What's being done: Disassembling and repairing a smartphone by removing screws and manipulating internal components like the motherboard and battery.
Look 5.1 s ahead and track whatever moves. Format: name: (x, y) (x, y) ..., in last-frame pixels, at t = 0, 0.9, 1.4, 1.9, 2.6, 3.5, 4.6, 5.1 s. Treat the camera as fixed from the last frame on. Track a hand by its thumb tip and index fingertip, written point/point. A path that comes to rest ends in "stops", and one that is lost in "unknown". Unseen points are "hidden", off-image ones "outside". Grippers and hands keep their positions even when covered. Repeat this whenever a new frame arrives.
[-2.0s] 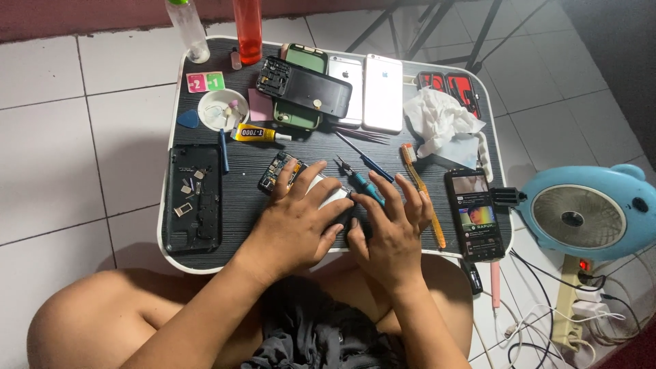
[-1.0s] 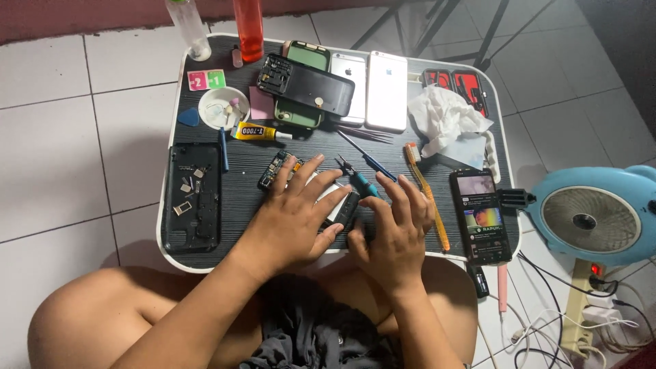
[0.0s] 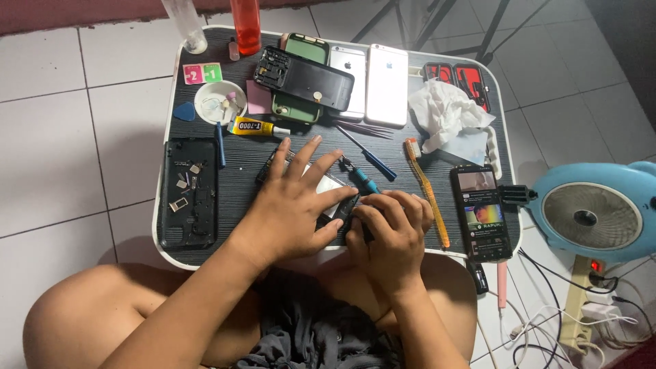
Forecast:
black plastic speaker cover strip: (347, 209) (342, 209) (343, 207) (346, 209) (393, 210) (423, 201) (357, 209) (356, 209)
left hand: (336, 227)/(348, 193) (336, 227)/(344, 189) (335, 230)/(345, 189) (328, 230)/(347, 187) (331, 225)/(344, 190) (349, 229)/(350, 189) (317, 210)/(339, 178) (319, 212)/(338, 183)
right hand: (354, 220)/(353, 209) (354, 221)/(345, 204) (352, 221)/(348, 201) (334, 228)/(360, 185) (380, 232)/(422, 181) (454, 211)/(410, 184) (344, 232)/(371, 188) (338, 228)/(373, 188)

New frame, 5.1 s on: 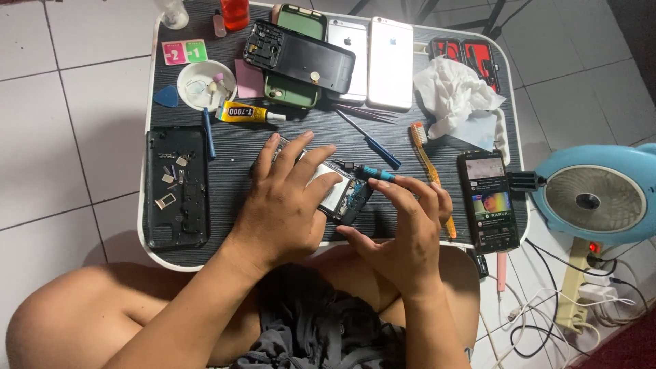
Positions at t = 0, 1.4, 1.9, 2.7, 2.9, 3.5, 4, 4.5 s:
teal precision screwdriver: (377, 174) (377, 174) (377, 174) (396, 177) (400, 174) (470, 167) (459, 175) (461, 178)
left hand: (316, 209)/(337, 176) (315, 207)/(335, 179) (327, 214)/(340, 200) (346, 221)/(357, 184) (345, 219)/(355, 184) (331, 166)/(329, 137) (322, 105)/(323, 73) (329, 121)/(330, 91)
right hand: (337, 225)/(375, 182) (340, 224)/(376, 196) (333, 222)/(351, 199) (388, 195)/(391, 185) (393, 197)/(395, 181) (454, 173)/(453, 158) (440, 177)/(431, 164) (438, 179)/(429, 163)

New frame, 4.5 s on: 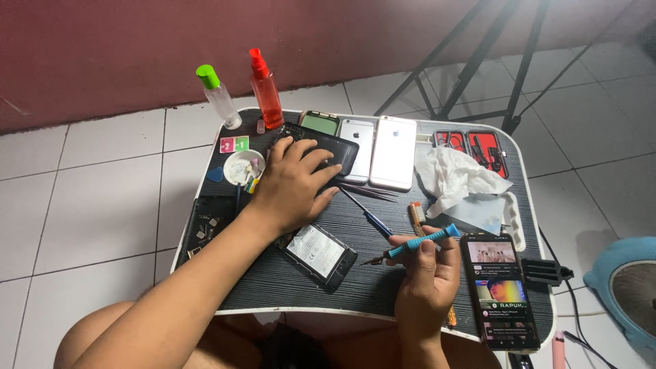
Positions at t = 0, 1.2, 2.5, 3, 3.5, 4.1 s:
teal precision screwdriver: (415, 244) (419, 239) (401, 250) (404, 249) (411, 254) (386, 265)
left hand: (334, 189)/(336, 165) (321, 159)/(321, 157) (331, 251)/(344, 265) (335, 251)/(343, 259) (328, 267)/(338, 250) (340, 281)/(353, 249)
right hand: (429, 244)/(424, 229) (418, 244)/(430, 226) (381, 259)/(457, 246) (383, 258)/(462, 245) (399, 262)/(461, 250) (377, 275)/(418, 261)

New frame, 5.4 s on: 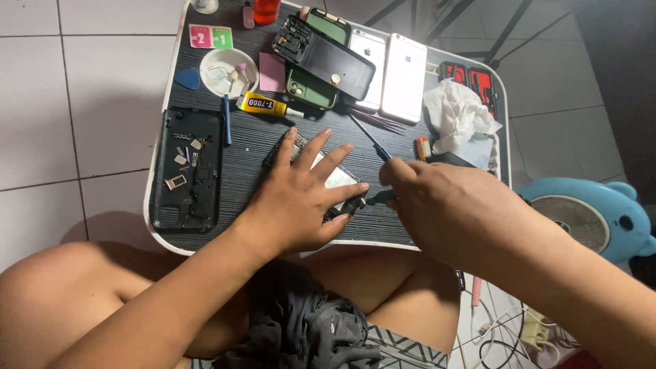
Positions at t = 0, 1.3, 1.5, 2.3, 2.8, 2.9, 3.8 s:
opened smartphone with exposed battery: (316, 176) (316, 177) (317, 178) (321, 177) (329, 182) (327, 181) (332, 183)
teal precision screwdriver: (383, 197) (368, 209) (366, 207) (404, 193) (409, 199) stops
left hand: (348, 219)/(362, 183) (348, 221)/(361, 183) (347, 220)/(359, 182) (352, 218)/(366, 177) (341, 205)/(359, 165) (339, 203)/(356, 162) (276, 168)/(301, 155)
right hand: (396, 204)/(409, 193) (378, 212)/(393, 199) (372, 212)/(386, 196) (400, 215)/(408, 198) (348, 225)/(374, 194) (352, 222)/(374, 195) (400, 212)/(417, 196)

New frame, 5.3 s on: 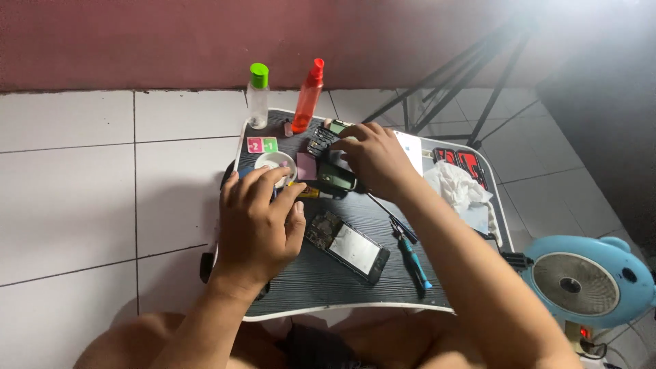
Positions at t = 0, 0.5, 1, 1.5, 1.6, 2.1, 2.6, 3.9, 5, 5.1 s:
opened smartphone with exposed battery: (345, 246) (345, 246) (345, 246) (341, 246) (343, 248) (352, 259) stops
small metal connector bracket: hidden hidden hidden hidden hidden (383, 254) (376, 246) (370, 236) (378, 228) (378, 228)
left hand: (299, 206)/(304, 185) (280, 185)/(283, 168) (299, 202)/(297, 187) (340, 264)/(313, 233) (341, 268)/(320, 236) (346, 272)/(343, 231) (346, 272)/(346, 233) (337, 250)/(336, 232) (335, 233)/(339, 227) (336, 235)/(340, 230)
right hand: (343, 157)/(333, 149) (362, 166)/(353, 160) (360, 166)/(358, 164) (371, 250)/(374, 246) (375, 258)/(376, 253) (382, 265)/(390, 258) (375, 255)/(381, 250) (364, 237)/(355, 234) (366, 222)/(363, 224) (367, 223)/(364, 224)

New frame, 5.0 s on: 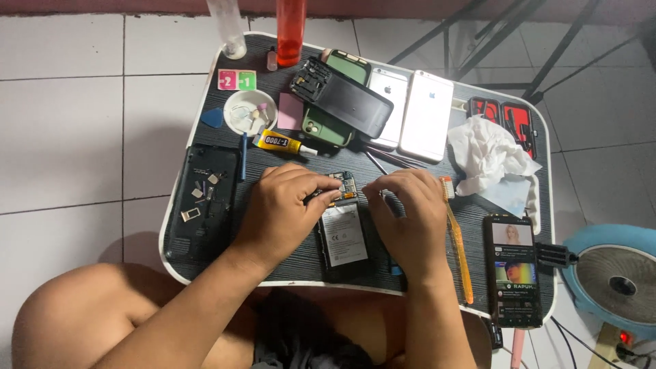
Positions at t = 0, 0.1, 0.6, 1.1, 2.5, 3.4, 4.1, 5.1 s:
small metal connector bracket: (385, 193) (386, 192) (388, 194) (350, 186) (336, 195) stops
left hand: (332, 193)/(338, 186) (334, 195)/(339, 190) (336, 188)/(331, 187) (325, 226)/(337, 192) (322, 229)/(335, 197) (326, 232)/(334, 200) stops
right hand: (372, 184)/(367, 185) (373, 184)/(368, 185) (376, 187)/(371, 186) (374, 220)/(363, 183) (338, 217)/(341, 213) (351, 215)/(337, 197) (358, 208)/(351, 190) (357, 213)/(342, 195)

